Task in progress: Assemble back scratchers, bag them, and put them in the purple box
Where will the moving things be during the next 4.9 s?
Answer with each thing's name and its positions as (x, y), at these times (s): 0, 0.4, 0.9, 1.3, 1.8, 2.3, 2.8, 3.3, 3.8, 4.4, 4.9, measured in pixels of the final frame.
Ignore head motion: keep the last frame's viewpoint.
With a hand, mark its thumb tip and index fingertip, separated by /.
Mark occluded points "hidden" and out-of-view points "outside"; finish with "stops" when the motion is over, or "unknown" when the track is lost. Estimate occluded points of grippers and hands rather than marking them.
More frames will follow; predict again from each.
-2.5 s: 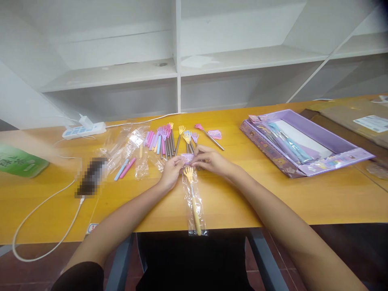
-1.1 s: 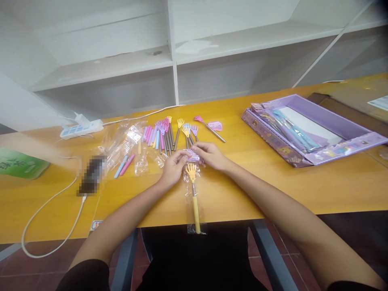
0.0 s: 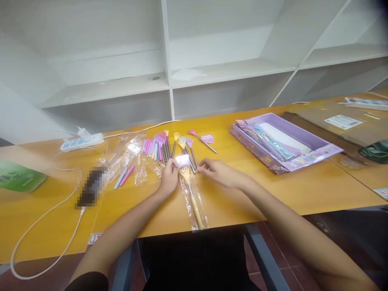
bagged yellow back scratcher with pink label: (192, 192) (193, 199) (290, 123) (274, 141) (263, 141) (272, 142) stops
yellow claw on telescopic metal rod: (184, 149) (184, 149) (184, 149) (184, 149) (184, 149) (184, 149) (184, 149) (184, 149) (187, 153) (189, 149) (206, 146)
yellow handle grip: hidden hidden hidden hidden hidden hidden hidden hidden (153, 157) (152, 152) (178, 155)
left hand: (178, 165)/(177, 169) (183, 166)/(188, 164) (180, 163)/(183, 155) (184, 165)/(189, 163) (189, 171)/(195, 173) (193, 180)/(197, 184) (173, 165)/(178, 161) (154, 159)/(154, 161) (153, 159)/(151, 159) (149, 157)/(147, 164) (168, 156)/(168, 166)
right hand: (197, 170)/(199, 170) (193, 210)/(196, 188) (288, 134)/(283, 139) (269, 139)/(274, 133) (260, 136)/(261, 132) (220, 130)/(223, 132) (183, 153)/(187, 154) (183, 156)/(187, 157) (185, 155)/(188, 157) (184, 149)/(190, 152) (210, 140)/(210, 145)

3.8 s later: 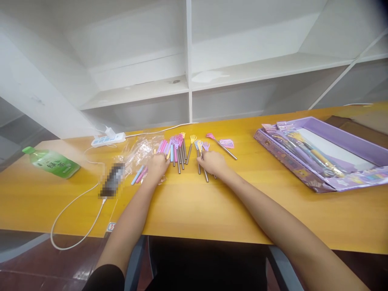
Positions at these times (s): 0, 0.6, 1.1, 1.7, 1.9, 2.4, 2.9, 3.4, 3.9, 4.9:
yellow claw on telescopic metal rod: (202, 155) (204, 151) (224, 150) (225, 151) (224, 151) (225, 152) (224, 151) (217, 155) (224, 151) (218, 156)
yellow handle grip: (167, 157) (167, 152) (192, 157) (193, 157) (192, 157) (192, 158) (193, 157) (189, 165) (193, 158) (194, 161)
left hand: (167, 159)/(166, 159) (164, 156)/(162, 163) (182, 158)/(181, 167) (181, 158)/(181, 166) (181, 158)/(181, 167) (181, 158)/(181, 166) (181, 159)/(182, 167) (180, 157)/(182, 161) (185, 161)/(188, 163) (187, 163)/(190, 162)
right hand: (201, 157)/(203, 160) (200, 151)/(205, 155) (228, 144)/(228, 149) (231, 144)/(229, 150) (231, 144)/(228, 151) (230, 143)/(228, 151) (230, 142)/(226, 151) (221, 149)/(217, 155) (230, 144)/(225, 150) (218, 151)/(211, 157)

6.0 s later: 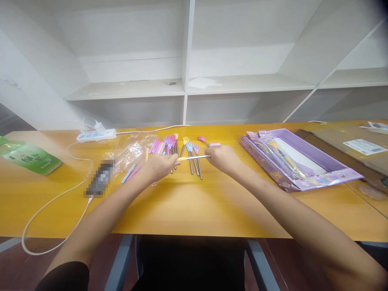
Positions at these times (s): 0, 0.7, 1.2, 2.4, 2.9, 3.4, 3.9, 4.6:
yellow claw on telescopic metal rod: (210, 156) (203, 164) (202, 171) (205, 165) (208, 166) (206, 163) (197, 164) (195, 164)
yellow handle grip: (179, 159) (181, 165) (181, 172) hidden hidden hidden hidden hidden
left hand: (180, 162)/(171, 163) (184, 168)/(175, 169) (185, 176)/(177, 176) (127, 162)/(126, 167) (131, 161)/(125, 166) (128, 162)/(124, 165) (175, 165)/(177, 169) (177, 165)/(178, 168)
right hand: (210, 153)/(210, 159) (202, 163)/(200, 168) (200, 172)/(200, 175) (262, 165)/(262, 171) (271, 168)/(267, 168) (267, 162)/(265, 164) (201, 162)/(197, 162) (195, 163)/(194, 165)

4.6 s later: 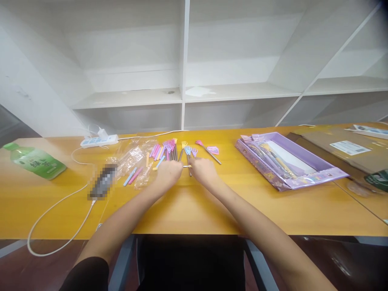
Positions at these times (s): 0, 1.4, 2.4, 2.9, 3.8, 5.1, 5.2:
yellow claw on telescopic metal rod: (193, 167) (211, 168) (194, 177) (194, 175) (205, 167) (193, 179) (194, 179)
left hand: (177, 168)/(177, 170) (132, 169)/(129, 175) (180, 175)/(176, 179) (181, 172)/(175, 177) (140, 164)/(135, 168) (183, 176)/(181, 182) (182, 177)/(180, 182)
right hand: (193, 166)/(192, 167) (266, 170)/(269, 172) (200, 176)/(196, 177) (198, 173)/(196, 175) unknown

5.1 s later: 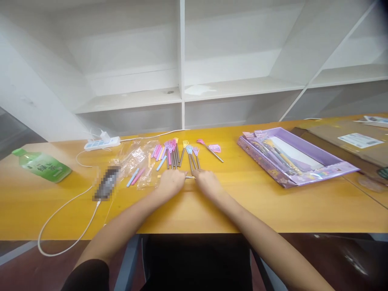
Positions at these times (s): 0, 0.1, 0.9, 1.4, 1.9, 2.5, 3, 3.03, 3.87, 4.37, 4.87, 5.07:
yellow claw on telescopic metal rod: (196, 177) (197, 177) (200, 177) (202, 172) (209, 161) (202, 161) (195, 165) (196, 164) (208, 156) (205, 157) (204, 169) (203, 174)
yellow handle grip: hidden hidden (184, 176) (186, 176) (200, 181) (207, 186) (203, 190) (204, 190) (210, 185) (205, 186) hidden hidden
clear plastic sleeve bag: hidden hidden hidden (149, 176) (149, 176) (160, 168) (198, 177) (200, 175) (208, 165) (199, 168) (184, 166) (177, 163)
left hand: (186, 174)/(184, 180) (184, 175)/(182, 180) (183, 177)/(180, 178) (188, 177)/(185, 181) (186, 178)/(187, 179) (159, 183)/(159, 185) (198, 206)/(206, 202) (199, 207)/(206, 202) (141, 156)/(136, 151) (199, 185)/(198, 167) (194, 182)/(193, 168) (192, 178)/(190, 167)
right hand: (199, 177)/(196, 178) (198, 177)/(195, 179) (201, 176)/(199, 178) (205, 170)/(205, 165) (202, 164)/(200, 174) (201, 161)/(201, 173) (188, 180)/(185, 171) (188, 179)/(185, 170) (198, 165)/(198, 167) (196, 167)/(193, 165) unknown

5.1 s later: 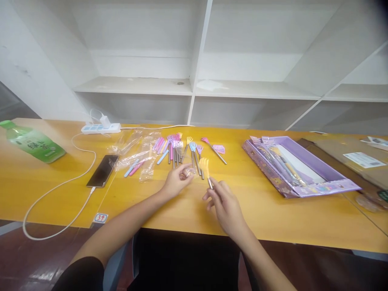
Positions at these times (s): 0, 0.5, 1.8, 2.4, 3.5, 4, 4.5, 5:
yellow claw on telescopic metal rod: (207, 175) (205, 189) (204, 188) (201, 187) (204, 190) stops
clear plastic sleeve bag: (183, 160) (185, 161) (201, 163) (203, 166) (204, 168) (199, 164) (200, 165) (195, 165)
left hand: (193, 177)/(192, 165) (196, 178)/(194, 167) (200, 184)/(198, 166) (198, 189)/(197, 164) (197, 175)/(194, 180) (199, 177)/(195, 181) (200, 179)/(197, 183) (201, 181)/(197, 183)
right hand: (211, 189)/(205, 179) (213, 204)/(208, 197) (211, 202)/(206, 195) (205, 201)/(205, 203) (207, 203)/(206, 204) (209, 202)/(208, 203) (210, 203)/(208, 203) (211, 202)/(210, 201)

